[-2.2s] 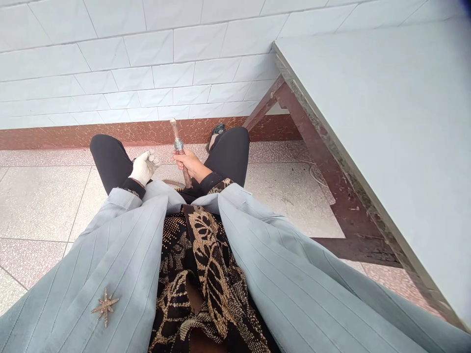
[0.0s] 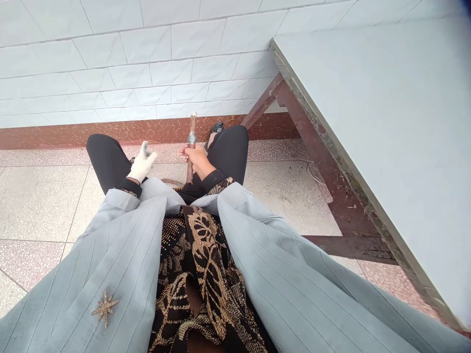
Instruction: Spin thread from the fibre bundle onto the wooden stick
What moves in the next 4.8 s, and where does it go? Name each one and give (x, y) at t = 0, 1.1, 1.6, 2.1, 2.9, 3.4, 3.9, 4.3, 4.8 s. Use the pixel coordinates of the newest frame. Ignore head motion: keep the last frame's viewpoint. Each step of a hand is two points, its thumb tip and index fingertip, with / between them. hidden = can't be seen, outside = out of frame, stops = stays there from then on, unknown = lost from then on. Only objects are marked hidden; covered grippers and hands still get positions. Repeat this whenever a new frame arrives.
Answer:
left hand: (155, 154)/(148, 142) (142, 147)/(145, 146) (163, 157)/(171, 151) (162, 156)/(167, 157) (167, 161)/(167, 162) (168, 154)/(166, 158) (175, 158)/(171, 165) (165, 145)/(167, 155) (151, 138)/(156, 155)

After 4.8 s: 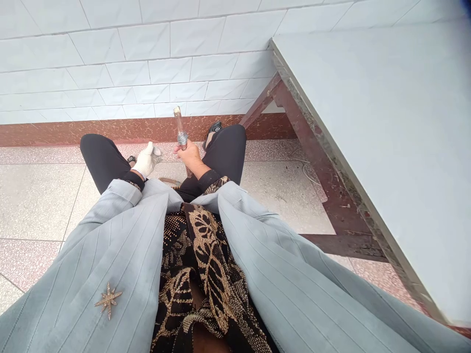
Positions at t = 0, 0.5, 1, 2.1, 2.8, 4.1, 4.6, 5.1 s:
wooden stick wound with grey thread: (183, 145) (183, 145) (188, 143) (193, 143) (194, 140) (191, 142) (297, 59) (234, 54)
left hand: (150, 136)/(155, 154) (146, 134)/(157, 149) (145, 148)/(143, 143) (127, 132)/(131, 129) (157, 151)/(158, 151) (146, 137)/(147, 138) (135, 143)/(134, 143) (148, 137)/(144, 132)
right hand: (178, 151)/(177, 146) (176, 155)/(174, 144) (177, 148)/(179, 140) (184, 147)/(185, 138) (183, 146)/(183, 134) (182, 143)/(183, 141) (264, 68)/(273, 63) (210, 87)/(212, 71)

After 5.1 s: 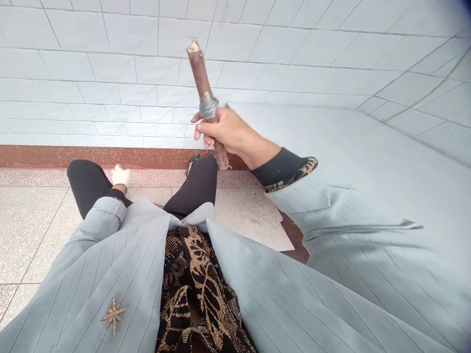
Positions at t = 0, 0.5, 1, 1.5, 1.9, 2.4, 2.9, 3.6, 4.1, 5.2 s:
wooden stick wound with grey thread: (210, 112) (214, 143) (227, 149) (213, 191) (228, 135) (217, 189) (218, 144) (217, 160) (222, 142) (213, 156)
left hand: (140, 163)/(137, 159) (189, 163)/(189, 171) (178, 183)/(177, 183) (187, 155)/(188, 159) (198, 173)/(201, 179) (190, 164)/(193, 171) (201, 168)/(199, 174) (199, 165)/(196, 172) (202, 167)/(202, 169) (190, 161)/(192, 158)
right hand: (194, 130)/(195, 120) (194, 154)/(197, 151) (216, 135)/(218, 146) (213, 195)/(217, 199) (218, 128)/(224, 142) (217, 193)/(222, 198) (210, 147)/(210, 150) (208, 172)/(213, 171) (204, 150)/(214, 145) (197, 165)/(204, 153)

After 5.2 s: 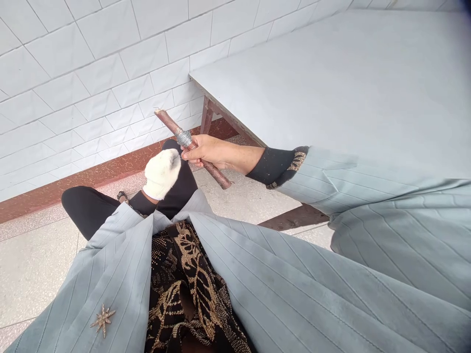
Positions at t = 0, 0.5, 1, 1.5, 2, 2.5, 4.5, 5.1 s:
wooden stick wound with grey thread: (193, 148) (195, 150) (193, 156) (200, 151) (192, 146) (192, 146) (195, 171) (202, 136)
left hand: (175, 158)/(176, 155) (180, 159)/(181, 165) (187, 169)/(185, 172) (181, 168)/(181, 169) (184, 164)/(187, 179) (186, 178)/(189, 184) (172, 165)/(175, 167) (191, 168)/(191, 173)
right hand: (180, 160)/(184, 147) (181, 165)/(185, 152) (187, 174)/(187, 163) (185, 160)/(189, 149) (186, 163)/(187, 154) (184, 162)/(185, 153) (192, 173)/(196, 172) (190, 144)/(191, 139)

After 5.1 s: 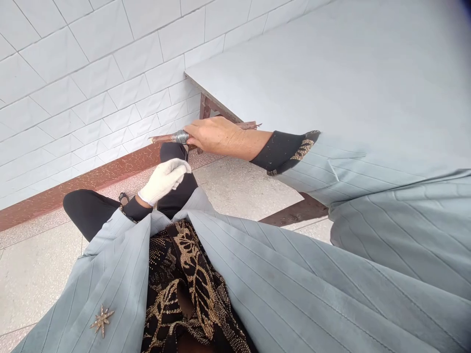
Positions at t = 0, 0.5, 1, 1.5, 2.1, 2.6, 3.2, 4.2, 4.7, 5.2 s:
wooden stick wound with grey thread: (199, 133) (208, 180) (191, 145) (189, 151) (192, 143) (191, 146) (188, 149) (188, 150) (190, 160) (189, 162)
left hand: (189, 166)/(190, 172) (184, 176)/(187, 178) (182, 165)/(186, 163) (179, 166)/(186, 163) (181, 163)/(181, 163) (175, 167)/(178, 165) (176, 158)/(172, 163) (177, 157)/(174, 157) (173, 161)/(173, 159) (182, 165)/(179, 175)
right hand: (188, 142)/(189, 138) (212, 185)/(210, 186) (180, 158)/(181, 152) (180, 163)/(183, 160) (180, 157)/(184, 151) (179, 160)/(187, 153) (177, 162)/(183, 157) (176, 163)/(186, 155) (176, 168)/(184, 162) (188, 175)/(192, 170)

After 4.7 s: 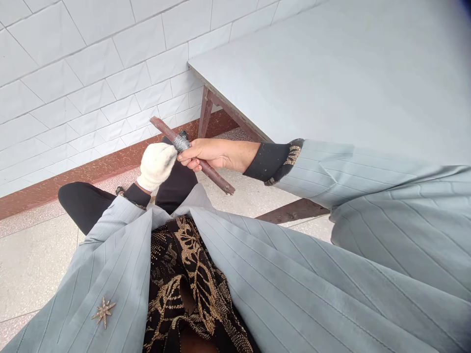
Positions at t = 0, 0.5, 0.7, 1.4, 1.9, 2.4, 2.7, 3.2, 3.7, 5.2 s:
wooden stick wound with grey thread: (191, 155) (190, 157) (191, 157) (198, 158) (196, 155) (189, 151) (189, 152) (192, 157) (193, 156) (182, 162)
left hand: (174, 156)/(174, 154) (183, 160)/(180, 170) (185, 163)/(182, 170) (183, 165)/(182, 168) (184, 173)/(185, 170) (181, 163)/(185, 167) (184, 165)/(185, 166) (176, 164)/(175, 166) (179, 163)/(181, 167) (176, 178)/(176, 182)
right hand: (177, 163)/(186, 157) (189, 170)/(193, 165) (189, 169)/(193, 166) (190, 168)/(192, 163) (186, 164)/(190, 158) (183, 162)/(187, 158) (182, 162)/(186, 158) (181, 165)/(186, 157) (185, 167)/(189, 162) (179, 177)/(185, 171)

